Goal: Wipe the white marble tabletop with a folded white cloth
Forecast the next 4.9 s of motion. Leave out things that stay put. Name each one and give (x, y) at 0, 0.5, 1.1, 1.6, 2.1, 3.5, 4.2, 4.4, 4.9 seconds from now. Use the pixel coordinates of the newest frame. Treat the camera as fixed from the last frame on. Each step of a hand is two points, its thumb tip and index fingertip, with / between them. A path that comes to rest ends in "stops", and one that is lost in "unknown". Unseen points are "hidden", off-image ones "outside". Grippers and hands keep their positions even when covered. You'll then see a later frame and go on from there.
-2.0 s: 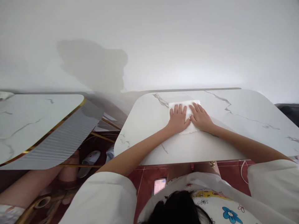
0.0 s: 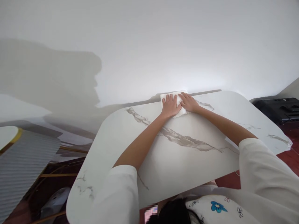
folded white cloth: (174, 104) (185, 115) (203, 141) (209, 148) (204, 123) (205, 115) (220, 142) (222, 138) (218, 121)
left hand: (180, 104)/(176, 95) (191, 117)/(186, 106) (210, 144)/(204, 128) (217, 151)/(211, 133) (210, 124)/(206, 112) (211, 117)/(207, 106) (230, 149)/(226, 130) (231, 144)/(227, 127) (228, 127)/(223, 113)
right hand: (181, 101)/(178, 94) (191, 113)/(189, 105) (210, 139)/(207, 126) (217, 145)/(213, 131) (211, 120)/(208, 111) (213, 113)/(210, 105) (230, 141)/(227, 127) (231, 137)/(228, 124) (227, 120)/(224, 110)

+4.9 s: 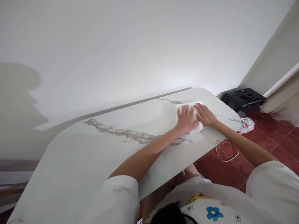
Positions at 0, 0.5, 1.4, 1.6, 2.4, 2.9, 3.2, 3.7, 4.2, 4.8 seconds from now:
folded white cloth: (190, 117) (186, 105) (184, 99) (189, 103) (208, 126) (206, 119) (203, 110) (197, 102) (195, 100) (205, 103)
left hand: (198, 120)/(193, 109) (193, 106)/(188, 97) (192, 99)/(188, 92) (196, 104)/(191, 96) (217, 129)/(211, 116) (214, 121)/(209, 110) (210, 111)/(206, 102) (205, 103)/(201, 96) (204, 100)/(200, 92) (213, 105)/(208, 96)
right hand: (197, 114)/(194, 106) (192, 102)/(189, 96) (191, 97)/(189, 91) (194, 100)/(193, 95) (216, 124)/(213, 114) (213, 116)/(211, 108) (209, 108)/(207, 101) (203, 100)/(201, 95) (203, 97)/(200, 91) (212, 101)/(210, 95)

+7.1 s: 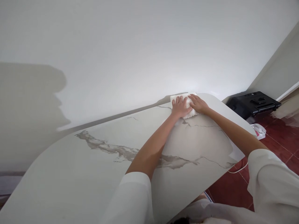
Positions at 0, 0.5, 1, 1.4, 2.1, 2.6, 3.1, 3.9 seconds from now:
folded white cloth: (184, 106) (181, 104) (180, 107) (180, 116) (191, 155) (191, 164) (177, 130) (164, 109)
left hand: (191, 106)/(186, 98) (187, 103)/(183, 96) (187, 108)/(183, 100) (187, 118)/(182, 108) (200, 162)/(192, 140) (194, 165)/(191, 148) (178, 129)/(176, 120) (165, 108)/(165, 103)
right hand: (190, 103)/(188, 97) (186, 100)/(185, 94) (187, 105)/(185, 98) (187, 114)/(185, 105) (198, 150)/(194, 135) (199, 159)/(193, 143) (183, 127)/(180, 117) (170, 107)/(167, 101)

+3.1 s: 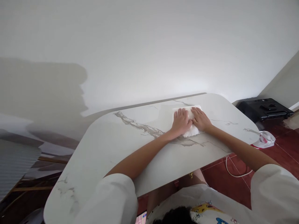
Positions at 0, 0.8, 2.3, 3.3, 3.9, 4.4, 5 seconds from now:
folded white cloth: (187, 121) (177, 104) (173, 151) (156, 124) (151, 111) (151, 117) (153, 156)
left hand: (189, 119)/(187, 112) (179, 103)/(179, 98) (172, 150)/(170, 137) (155, 122)/(154, 115) (149, 110)/(149, 104) (150, 118)/(149, 110) (150, 155)/(147, 140)
right hand: (193, 118)/(191, 110) (183, 102)/(181, 97) (177, 147)/(174, 133) (159, 120)/(156, 112) (154, 108)/(153, 102) (155, 115)/(153, 107) (155, 150)/(151, 137)

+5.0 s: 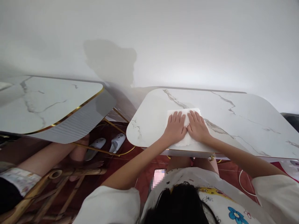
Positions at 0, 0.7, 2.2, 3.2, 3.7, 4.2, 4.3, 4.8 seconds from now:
folded white cloth: (185, 129) (178, 126) (168, 93) (160, 121) (150, 132) (152, 110) (153, 105) (155, 95)
left hand: (184, 127)/(184, 116) (178, 126)/(177, 116) (167, 93)/(168, 88) (160, 121)/(160, 111) (149, 131)/(149, 121) (151, 109)/(152, 102) (152, 105)/(153, 98) (155, 94)/(155, 89)
right hand: (189, 125)/(187, 114) (182, 124)/(180, 114) (171, 92)/(170, 87) (164, 118)/(163, 108) (153, 129)/(153, 117) (155, 107)/(154, 100) (156, 103)/(154, 97) (158, 92)/(156, 88)

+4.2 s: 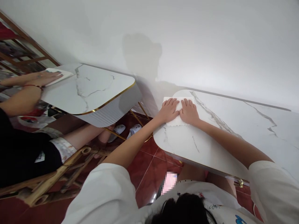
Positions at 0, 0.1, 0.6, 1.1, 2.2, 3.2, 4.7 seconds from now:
folded white cloth: (178, 111) (180, 107) (182, 96) (183, 94) (171, 128) (190, 111) (192, 105)
left hand: (178, 111)/(179, 103) (179, 107)/(180, 99) (182, 95)/(182, 90) (182, 93)/(183, 88) (173, 129)/(172, 118) (192, 110)/(191, 102) (192, 104)/(192, 97)
right hand: (182, 109)/(181, 101) (183, 105)/(182, 98) (185, 94)/(183, 89) (186, 92)/(185, 87) (178, 126)/(176, 115) (195, 108)/(193, 101) (197, 103)/(196, 96)

